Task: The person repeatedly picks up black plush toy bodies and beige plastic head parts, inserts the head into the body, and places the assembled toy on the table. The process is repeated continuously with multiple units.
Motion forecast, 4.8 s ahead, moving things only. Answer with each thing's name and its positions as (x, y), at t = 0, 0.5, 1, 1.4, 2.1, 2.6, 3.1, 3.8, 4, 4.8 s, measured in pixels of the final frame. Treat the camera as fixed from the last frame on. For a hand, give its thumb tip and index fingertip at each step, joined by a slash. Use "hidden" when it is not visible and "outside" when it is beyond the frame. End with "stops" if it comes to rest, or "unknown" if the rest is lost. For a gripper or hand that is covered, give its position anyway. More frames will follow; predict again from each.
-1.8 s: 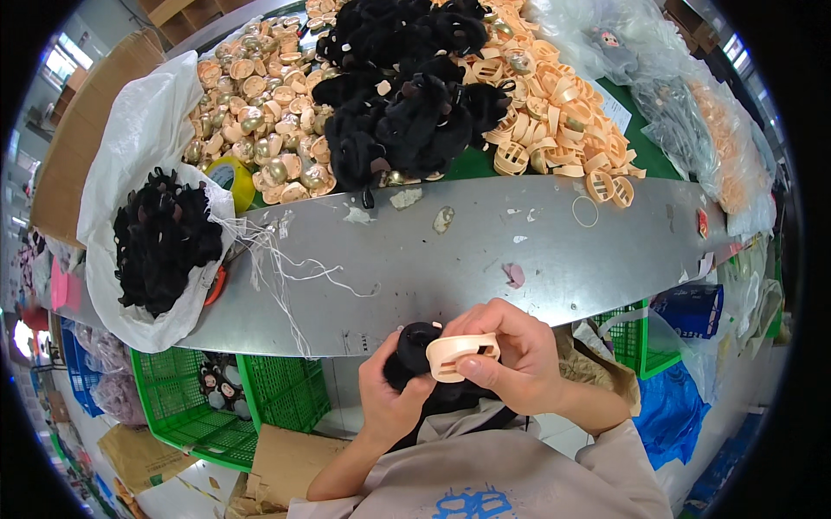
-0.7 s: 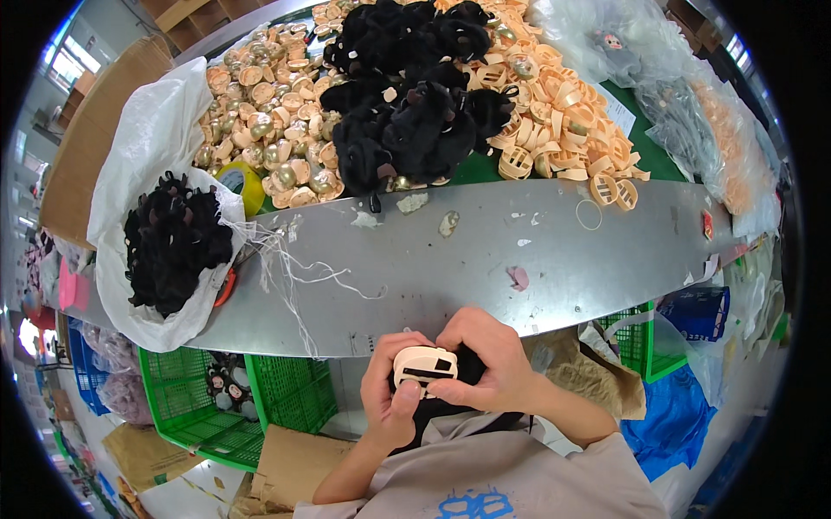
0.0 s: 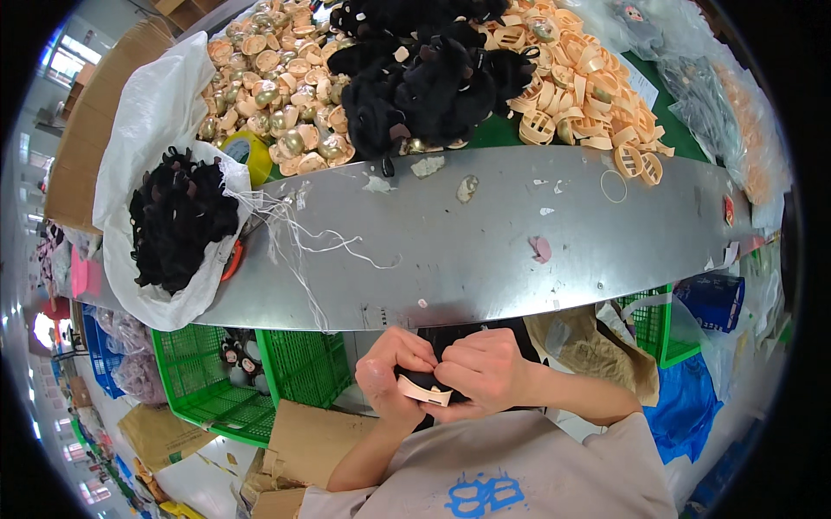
black plush toy body: (431, 370) (421, 353) (434, 333) (436, 335) (443, 325) (449, 317) (453, 324) (455, 319) (444, 309) (161, 202)
beige slotted plastic cap: (423, 389) (441, 350) (468, 333) (462, 345) (472, 335) (472, 318) (474, 323) (458, 311) (453, 307) hidden
left hand: (368, 363)/(424, 371) (387, 336)/(415, 334) (442, 353)/(433, 352) (441, 350)/(439, 322) (447, 331)/(440, 320) (447, 333)/(433, 334) (450, 334)/(433, 333) (461, 329)/(444, 330) (433, 319)/(423, 324) (167, 203)/(146, 195)
right hand: (425, 394)/(456, 379) (444, 360)/(459, 347) (471, 348)/(467, 337) (462, 364)/(462, 344) (445, 352)/(465, 309) (450, 337)/(478, 305) (457, 317)/(487, 313) (462, 283)/(462, 270) (444, 306)/(454, 264) (544, 279)/(545, 270)

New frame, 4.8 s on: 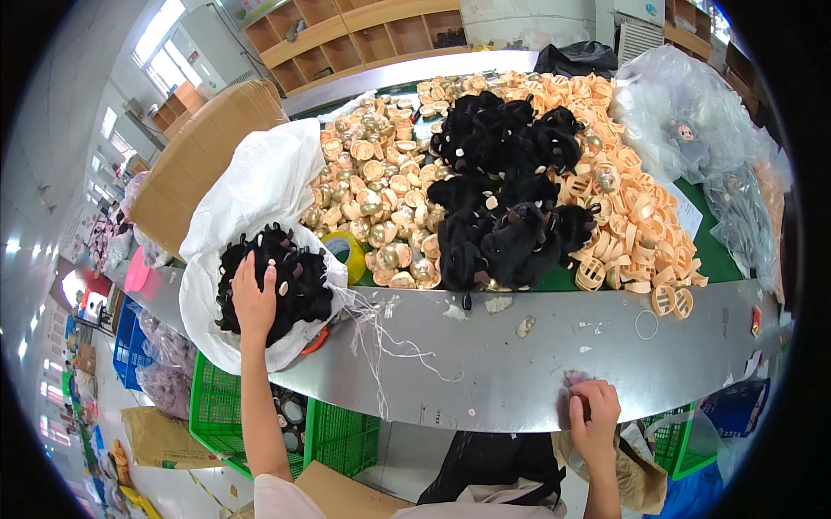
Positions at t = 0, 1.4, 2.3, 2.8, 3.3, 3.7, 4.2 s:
black plush toy body: (273, 275) (287, 297) stops
black plush toy body: (514, 241) (514, 241) (507, 374) (519, 404) (491, 436) (494, 445) (480, 434)
gold and beige domed head part: hidden (525, 386) (571, 404) (553, 416) (534, 447) (541, 428) (563, 439)
left hand: (267, 269)/(248, 254) (527, 374)/(522, 343) (486, 360)/(495, 340) (496, 421)/(495, 392) (490, 452)/(488, 424) (468, 450)/(489, 424) (490, 440)/(490, 409)
right hand: (574, 401)/(577, 394) (505, 395)/(526, 356) (549, 403)/(553, 386) (525, 413)/(531, 405) (501, 445)/(513, 428) (514, 420)/(519, 422) (558, 431)/(558, 408)

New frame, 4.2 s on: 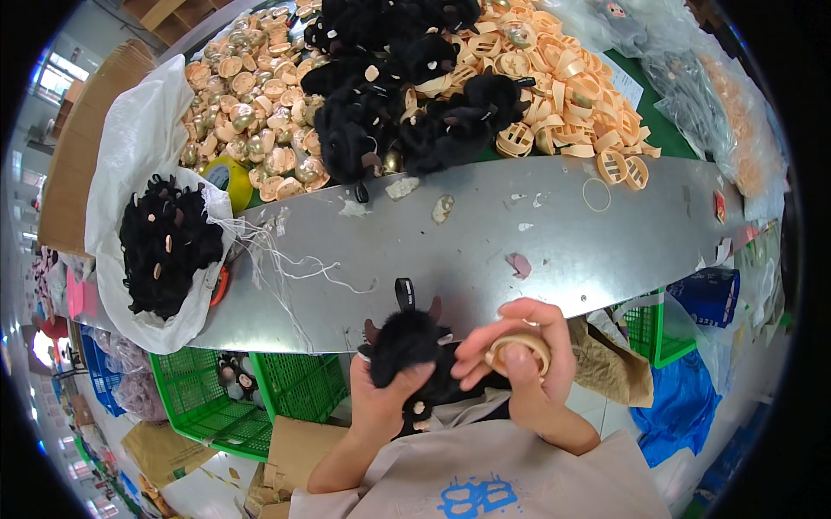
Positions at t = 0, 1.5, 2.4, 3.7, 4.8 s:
black plush toy body: (412, 359) (412, 372) (417, 372) (424, 371) (424, 377)
gold and beige domed head part: (519, 353) (495, 368) (499, 361) (488, 348) (479, 351)
left hand: (427, 363)/(419, 322) (432, 389)/(421, 334) (428, 378)/(406, 325) (423, 379)/(415, 335) (412, 374)/(407, 342)
right hand: (509, 344)/(502, 310) (473, 365)/(463, 352) (479, 354)/(468, 342) (461, 338)/(458, 323) (443, 347)/(449, 340)

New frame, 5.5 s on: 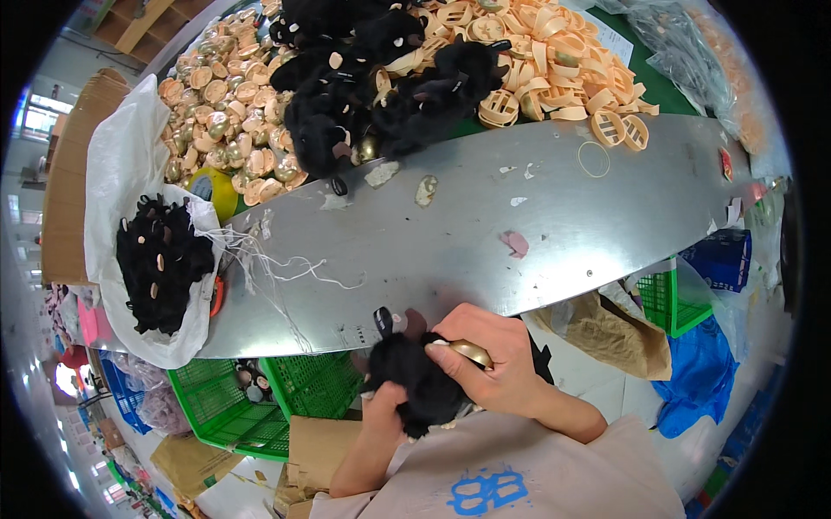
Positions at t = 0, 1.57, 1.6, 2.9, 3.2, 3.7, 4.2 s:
black plush toy body: (415, 376) (398, 375) (398, 375) (406, 348) (400, 350) (404, 364) (413, 379)
gold and beige domed head part: (470, 354) (474, 362) (474, 362) (445, 345) (429, 361) (443, 360) (443, 354)
left hand: (400, 380)/(410, 336) (417, 374)/(405, 340) (417, 374)/(405, 340) (420, 352)/(419, 343) (412, 355)/(405, 321) (407, 364)/(420, 351) (408, 387)/(426, 360)
right hand: (428, 351)/(435, 337) (460, 361)/(444, 338) (460, 361)/(444, 338) (415, 357)/(431, 313) (407, 384)/(402, 332) (412, 373)/(423, 335) (417, 375)/(420, 335)

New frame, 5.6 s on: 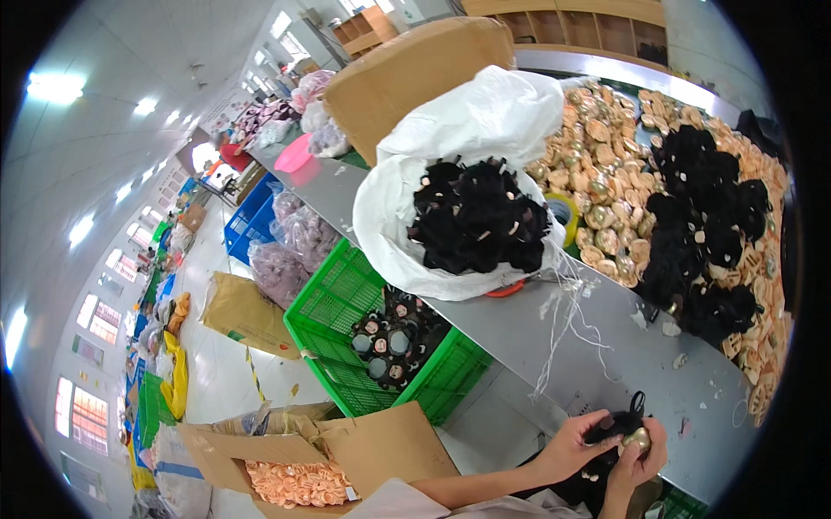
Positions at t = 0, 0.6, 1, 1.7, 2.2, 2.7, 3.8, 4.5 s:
black plush toy body: (613, 431) (618, 434) (622, 438) (624, 441) (631, 443) (620, 458) (622, 445) (600, 434)
gold and beige domed head part: (635, 441) (642, 436) (642, 446) (635, 455) (625, 456) (612, 472) hidden hidden
left hand: (617, 440)/(620, 429) (624, 436)/(618, 426) (628, 450)/(626, 435) (627, 458)/(632, 439) (623, 450)/(635, 429) (604, 475)/(616, 453) (615, 453)/(616, 435) (601, 437)/(596, 428)
right hand: (634, 442)/(646, 423) (640, 428)/(654, 408) (642, 451)/(657, 423) (630, 459)/(631, 432) (615, 465)/(633, 429) (596, 478)/(625, 446) (627, 445)/(633, 434) (602, 446)/(622, 434)

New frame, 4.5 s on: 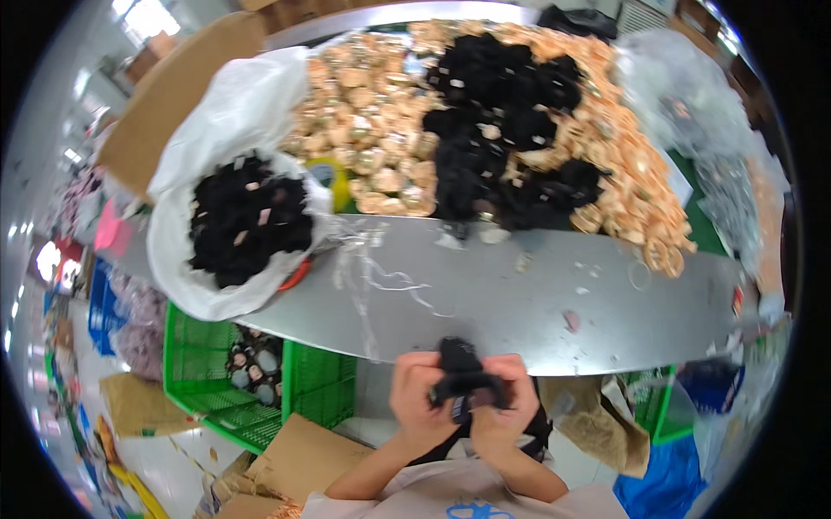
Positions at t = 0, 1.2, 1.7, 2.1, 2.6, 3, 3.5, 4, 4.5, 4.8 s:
black plush toy body: (461, 379) (467, 406) (470, 410) (470, 396) (515, 379) (509, 391) (505, 411) (502, 376) (482, 362) (492, 364)
left hand: (466, 380)/(451, 376) (458, 413)/(470, 416) (448, 417)/(462, 412) (443, 398)/(462, 376) (496, 402)/(487, 385) (486, 395)/(498, 376) (496, 424)/(523, 377) (491, 388)/(483, 362) (479, 377)/(464, 356) (486, 379)/(479, 346)
right hand: (473, 388)/(488, 370) (480, 413)/(478, 395) (480, 408)/(478, 390) (481, 412)/(488, 381) (511, 384)/(516, 344) (507, 396)/(495, 359) (512, 372)/(486, 385) (581, 301)/(579, 299) (622, 239)/(640, 238) (583, 326)/(604, 301)

